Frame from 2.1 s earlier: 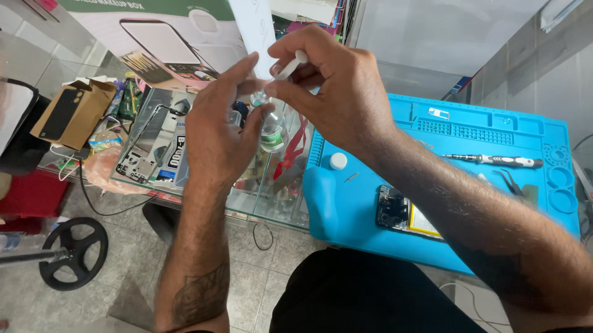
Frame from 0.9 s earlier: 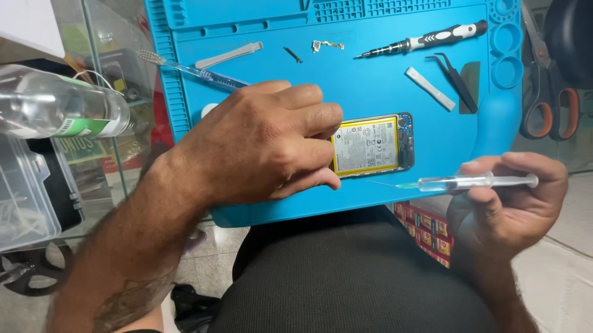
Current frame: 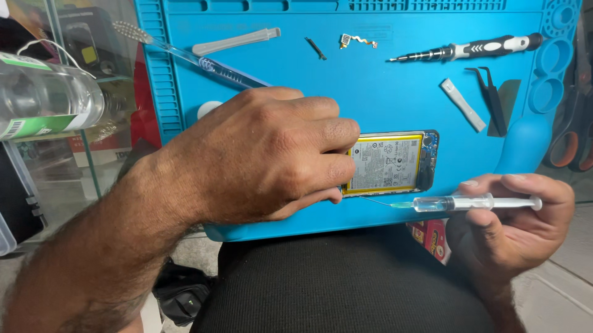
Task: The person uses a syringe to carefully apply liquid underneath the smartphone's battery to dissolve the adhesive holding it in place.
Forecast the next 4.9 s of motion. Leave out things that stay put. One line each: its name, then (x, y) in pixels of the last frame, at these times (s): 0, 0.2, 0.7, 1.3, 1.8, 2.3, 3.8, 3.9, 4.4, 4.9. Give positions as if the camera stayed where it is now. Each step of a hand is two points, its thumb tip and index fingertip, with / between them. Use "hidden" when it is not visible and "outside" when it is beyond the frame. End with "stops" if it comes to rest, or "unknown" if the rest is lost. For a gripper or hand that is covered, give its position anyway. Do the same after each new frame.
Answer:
left hand: (341, 197)/(332, 176) (339, 194)/(327, 177) (338, 195)/(325, 177) (338, 195)/(322, 178) (337, 194)/(325, 179) (336, 194)/(317, 181) (340, 193)/(325, 179) stops
right hand: (476, 219)/(516, 189) (473, 218)/(515, 188) (469, 217)/(511, 187) (469, 213)/(508, 186) (470, 210)/(503, 179) (469, 205)/(500, 171) (480, 199)/(511, 164) (481, 200)/(510, 164) (482, 198)/(511, 162) (484, 198)/(513, 160)

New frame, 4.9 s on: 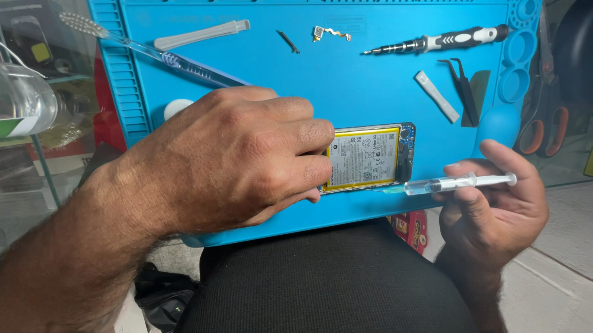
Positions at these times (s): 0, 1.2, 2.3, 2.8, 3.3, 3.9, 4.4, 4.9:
clear syringe with white plunger: (453, 183) (474, 185) (473, 185) (475, 185) (501, 177) (519, 152) (517, 133) (507, 147)
opened smartphone with yellow-edged battery: (348, 159) (347, 157) (347, 157) (347, 156) (359, 162) (352, 142) (350, 112) (364, 121)
left hand: (320, 190)/(307, 175) (317, 195)/(308, 178) (319, 198)/(325, 177) (323, 197)/(322, 177) (332, 246)/(366, 136) (331, 185)/(353, 89) (346, 184)/(343, 128) (397, 117)/(383, 141)
right hand: (462, 188)/(488, 149) (486, 189)/(515, 153) (488, 189)/(513, 153) (489, 190)/(514, 153) (519, 182)/(548, 145) (540, 160)/(570, 118) (538, 135)/(571, 98) (524, 157)/(555, 115)

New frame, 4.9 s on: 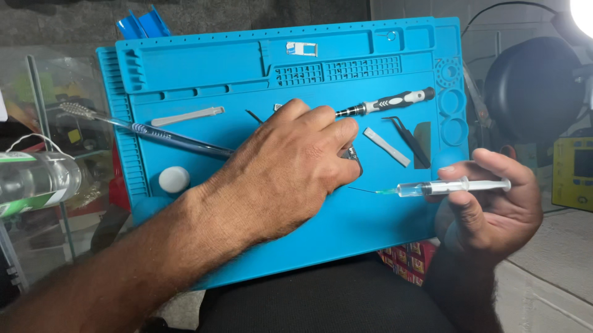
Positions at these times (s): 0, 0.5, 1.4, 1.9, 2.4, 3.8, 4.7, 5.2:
clear syringe with white plunger: (447, 187) (443, 179) (437, 176) (436, 171) (436, 171) (435, 153) stops
opened smartphone with yellow-edged battery: (320, 173) (334, 178) (329, 177) (315, 167) (317, 170) stops
left hand: (343, 170)/(337, 189) (338, 162)/(350, 171) (335, 162)/(354, 170) (311, 211)/(305, 149) (314, 230)/(296, 157) (310, 223)/(302, 160) stops
right hand: (458, 195)/(482, 157) (449, 182)/(477, 153) (441, 179)/(471, 151) (440, 175)/(467, 145) (442, 173)/(475, 145) (437, 159)/(473, 127) stops

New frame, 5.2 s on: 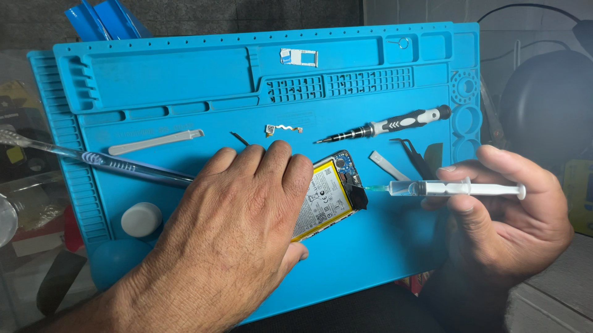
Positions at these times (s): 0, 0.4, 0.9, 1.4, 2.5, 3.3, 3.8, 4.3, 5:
clear syringe with white plunger: (449, 189) (450, 189) (449, 188) (457, 182) (395, 177) stops
opened smartphone with yellow-edged battery: (316, 199) (316, 199) (316, 198) (314, 201) (308, 208) stops
left hand: (304, 256)/(294, 189) (302, 257)/(294, 187) (302, 258)/(294, 185) (306, 274)/(280, 192) (298, 252)/(273, 176) (301, 252)/(275, 161) (298, 253)/(272, 163) (298, 255)/(273, 168) (296, 255)/(275, 160)
right hand: (460, 196)/(491, 156) (461, 196)/(490, 155) (459, 197)/(489, 156) (471, 189)/(503, 149) (412, 181)/(437, 139) (409, 186)/(435, 138) (411, 185)/(436, 135) (410, 183)/(436, 136) (415, 186)/(433, 142)

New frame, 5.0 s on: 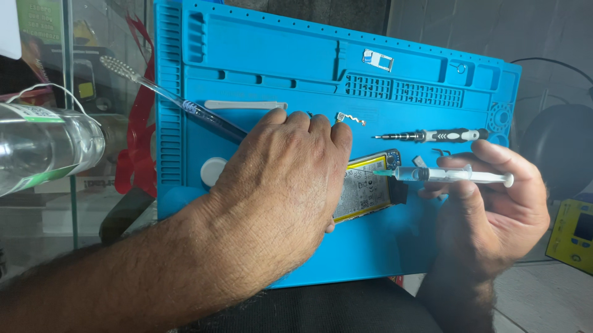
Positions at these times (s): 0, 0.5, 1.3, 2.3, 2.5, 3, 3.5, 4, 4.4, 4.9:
clear syringe with white plunger: (447, 175) (435, 179) (435, 177) (434, 178) (435, 177) (434, 178) (437, 177) (433, 178) stops
left hand: (333, 231)/(335, 141) (334, 227)/(342, 131) (336, 223)/(343, 136) (335, 224)/(341, 135) (334, 223)/(337, 145) (334, 226)/(339, 138) (336, 226)/(337, 144) (331, 211)/(334, 151) (332, 214)/(338, 141) (329, 212)/(340, 137)
right hand: (466, 183)/(485, 150) (454, 185)/(470, 155) (447, 179)/(470, 154) (444, 180)/(468, 154) (446, 182)/(469, 153) stops

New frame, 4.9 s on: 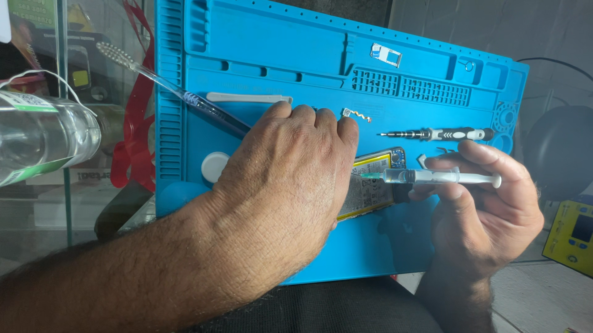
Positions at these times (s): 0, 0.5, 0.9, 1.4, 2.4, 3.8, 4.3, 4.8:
clear syringe with white plunger: (435, 177) (437, 178) (443, 178) (442, 177) (442, 176) (458, 173) stops
left hand: (330, 209)/(344, 134) (331, 212)/(343, 133) (332, 222)/(344, 138) (333, 222)/(340, 138) (333, 226)/(340, 138) (333, 230)/(332, 143) stops
right hand: (454, 183)/(473, 151) (458, 188)/(476, 153) (458, 181)/(481, 154) (463, 186)/(480, 153) (464, 182)/(480, 151) (479, 181)/(497, 151) (485, 180)/(501, 151) (484, 178)/(502, 150)

